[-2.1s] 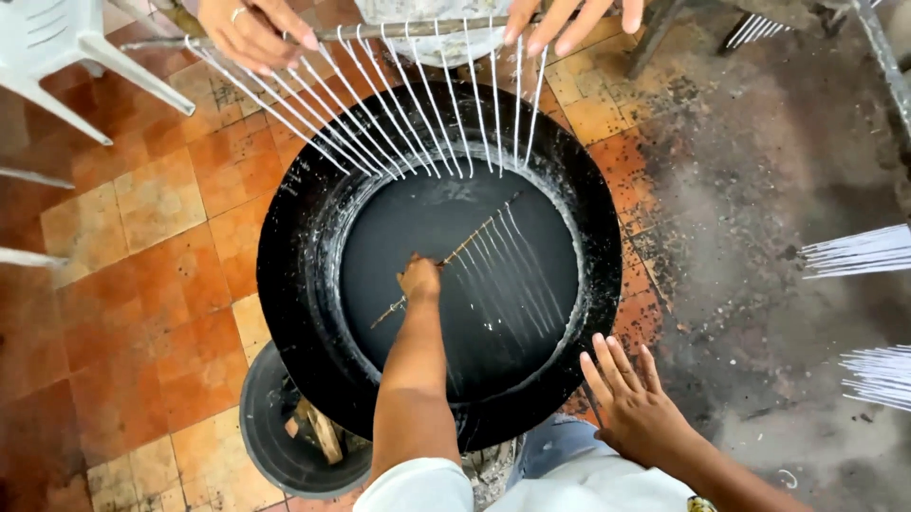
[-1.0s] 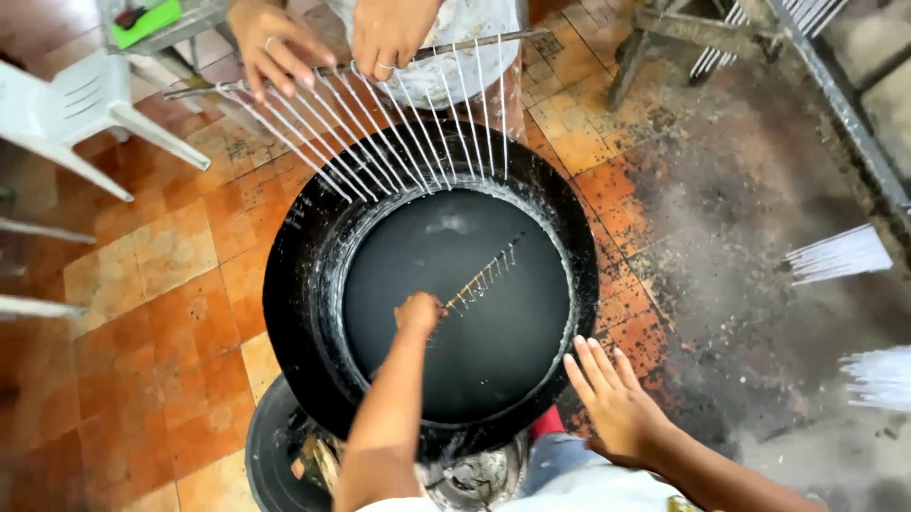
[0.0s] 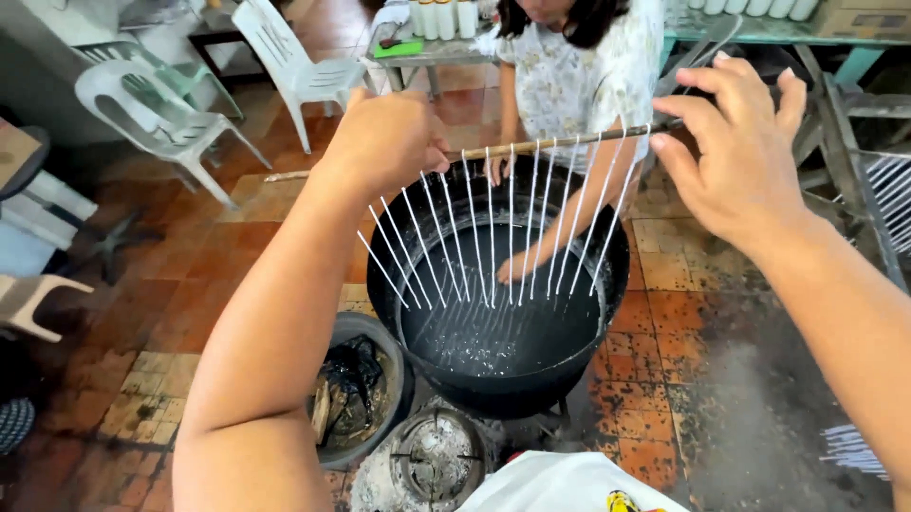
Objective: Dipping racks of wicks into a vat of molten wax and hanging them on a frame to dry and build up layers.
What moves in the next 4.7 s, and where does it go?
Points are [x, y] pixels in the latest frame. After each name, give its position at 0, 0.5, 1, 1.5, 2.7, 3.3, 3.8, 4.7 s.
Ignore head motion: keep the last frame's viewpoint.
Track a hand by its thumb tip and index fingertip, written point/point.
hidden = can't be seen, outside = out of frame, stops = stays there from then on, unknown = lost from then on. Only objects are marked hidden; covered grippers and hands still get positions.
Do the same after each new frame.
wooden stick with hanging white wicks: [491, 206] [476, 202] [478, 205] [486, 220] [475, 234] [495, 224] [500, 227] [504, 300]
left hand: [438, 160]/[437, 163] [429, 152]/[426, 150] [442, 143]/[433, 107] [526, 126]/[519, 125] [408, 197]/[410, 192] [411, 188]/[411, 189] [418, 198]/[418, 198] [451, 290]/[451, 290]
right hand: [660, 139]/[660, 106] [607, 129]/[610, 118] [617, 121]/[626, 122] [606, 132]/[613, 131] [588, 167]/[597, 173] [579, 350]/[577, 347] [556, 411]/[559, 369] [553, 426]/[556, 368]

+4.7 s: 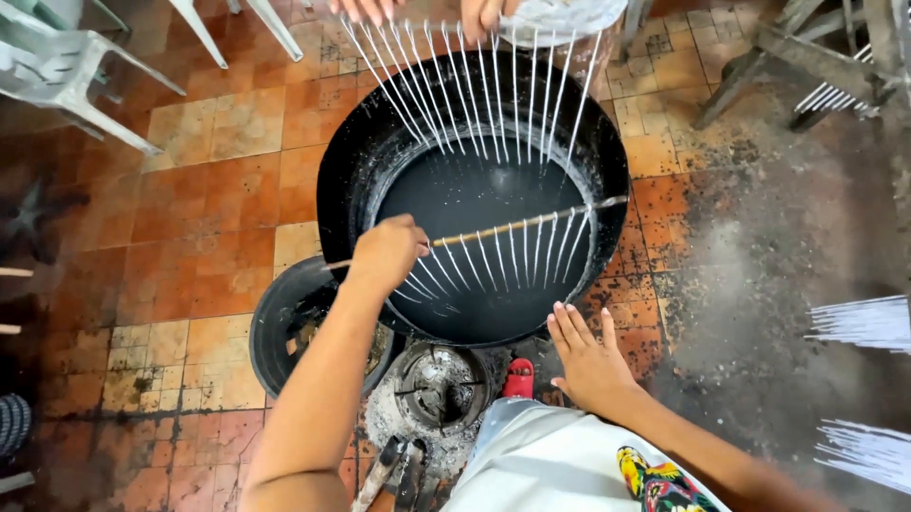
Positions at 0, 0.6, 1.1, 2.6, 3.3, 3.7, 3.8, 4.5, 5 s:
wooden stick with hanging white wicks: [484, 253] [499, 246] [493, 227] [472, 202] [469, 201] [459, 219] [461, 219] [504, 197] [680, 224]
left hand: [422, 251]/[421, 250] [458, 237]/[462, 238] [457, 231]/[454, 226] [377, 155]/[376, 151] [240, 154]/[220, 95] [250, 188]/[252, 167] [258, 186]/[260, 161] [201, 176]/[216, 144] [351, 171]/[353, 151]
right hand: [553, 381]/[550, 320] [572, 360]/[554, 320] [570, 364]/[547, 312] [544, 114]/[538, 87] [532, 116]/[524, 97] [553, 107]/[545, 92] [554, 113]/[547, 94] [624, 101]/[622, 78] outside/[897, 138]

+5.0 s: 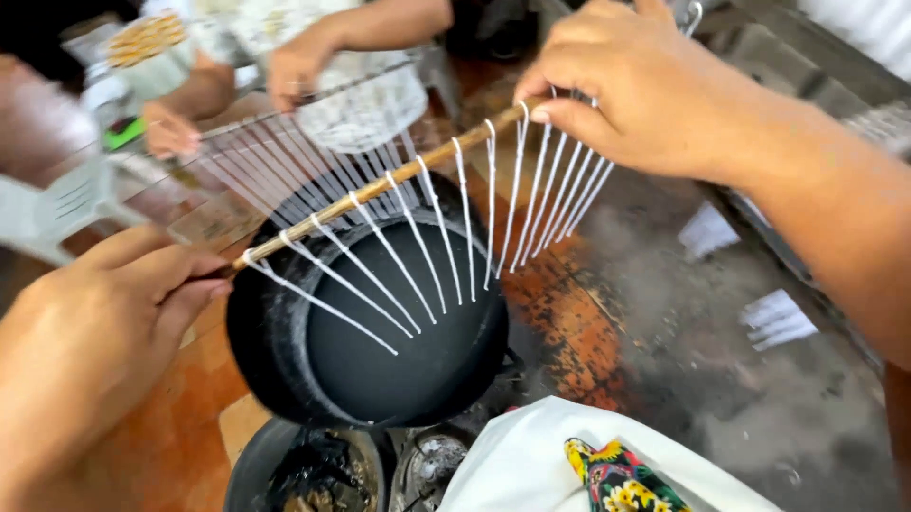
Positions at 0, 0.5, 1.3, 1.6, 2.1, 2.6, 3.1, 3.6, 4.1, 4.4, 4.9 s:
wooden stick with hanging white wicks: [458, 206] [755, 146] outside outside outside [824, 163] [818, 169] [810, 173] [827, 172] stops
wooden stick with hanging white wicks: hidden hidden hidden hidden hidden hidden hidden hidden [906, 226] [900, 224] [896, 206]
left hand: [220, 281]/[219, 269] [487, 147]/[477, 141] [907, 27]/[867, 33] outside/[896, 39] [819, 136]/[799, 143] [735, 194]/[722, 198] [733, 199]/[721, 200] [726, 206]/[712, 212] [777, 225]/[772, 230] [793, 267]/[780, 259] [787, 239]/[780, 240]

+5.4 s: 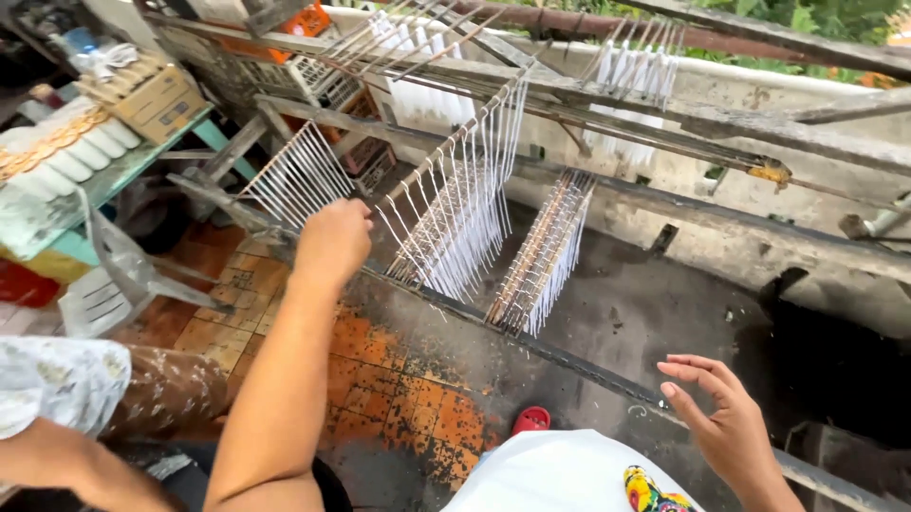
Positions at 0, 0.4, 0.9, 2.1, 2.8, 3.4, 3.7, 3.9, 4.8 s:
wooden stick with hanging white wicks: [458, 178] [410, 188] [254, 362] outside outside outside outside outside outside
left hand: [370, 223]/[366, 224] [229, 261]/[225, 253] outside outside outside outside unknown
right hand: [667, 388]/[657, 372] [628, 376]/[612, 364] [457, 361]/[446, 350] [226, 495]/[229, 486] [269, 498]/[256, 481] [116, 399]/[74, 361] [9, 417]/outside outside outside

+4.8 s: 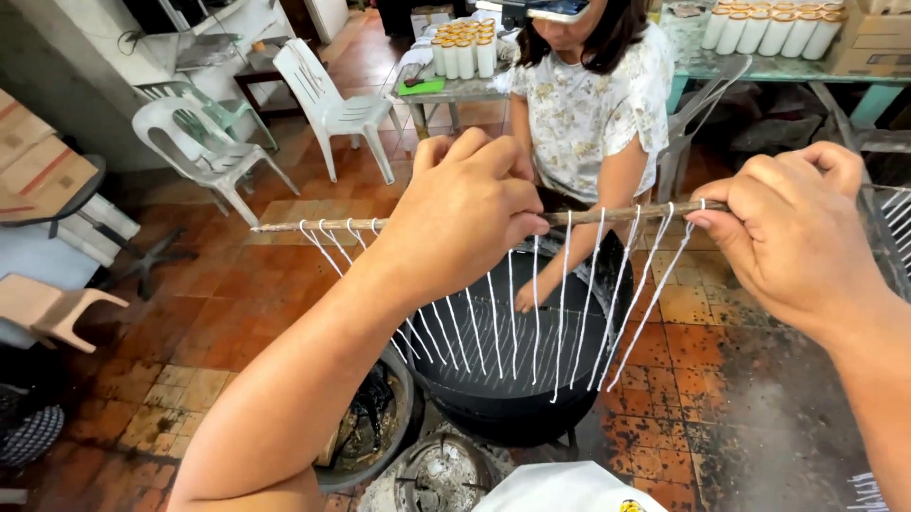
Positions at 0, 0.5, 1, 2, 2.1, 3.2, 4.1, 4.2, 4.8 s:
wooden stick with hanging white wicks: [505, 287] [496, 279] [519, 270] [516, 251] [517, 253] [528, 324] [523, 322] stops
left hand: [545, 220]/[531, 221] [331, 184]/[335, 170] [323, 217]/[332, 220] [423, 217]/[416, 214] [428, 223]/[423, 216] [485, 316]/[485, 317] stops
right hand: [698, 215]/[703, 203] [700, 191]/[692, 191] [724, 169]/[716, 183] [652, 199]/[654, 170] [648, 209]/[663, 138] [586, 328]/[580, 324] [590, 345]/[582, 334] stops

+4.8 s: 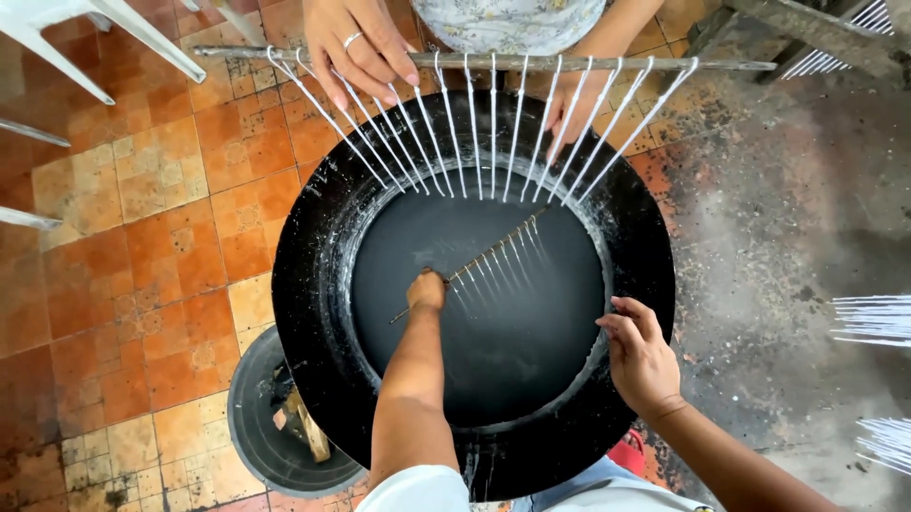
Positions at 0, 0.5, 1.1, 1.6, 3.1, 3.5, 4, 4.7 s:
wooden stick with hanging white wicks: [484, 265] [485, 282] [492, 386] outside outside [497, 400] [496, 353] [482, 283]
left hand: [438, 285]/[436, 284] [436, 296]/[433, 294] [381, 372]/[373, 361] outside outside [420, 406]/[398, 418] [451, 350]/[444, 346] [444, 285]/[447, 286]
right hand: [614, 334]/[603, 325] [607, 328]/[602, 325] [646, 313]/[636, 290] [679, 407]/[663, 371] outside/[781, 497] [658, 404]/[649, 404] [600, 348]/[606, 338] [575, 366]/[583, 358]

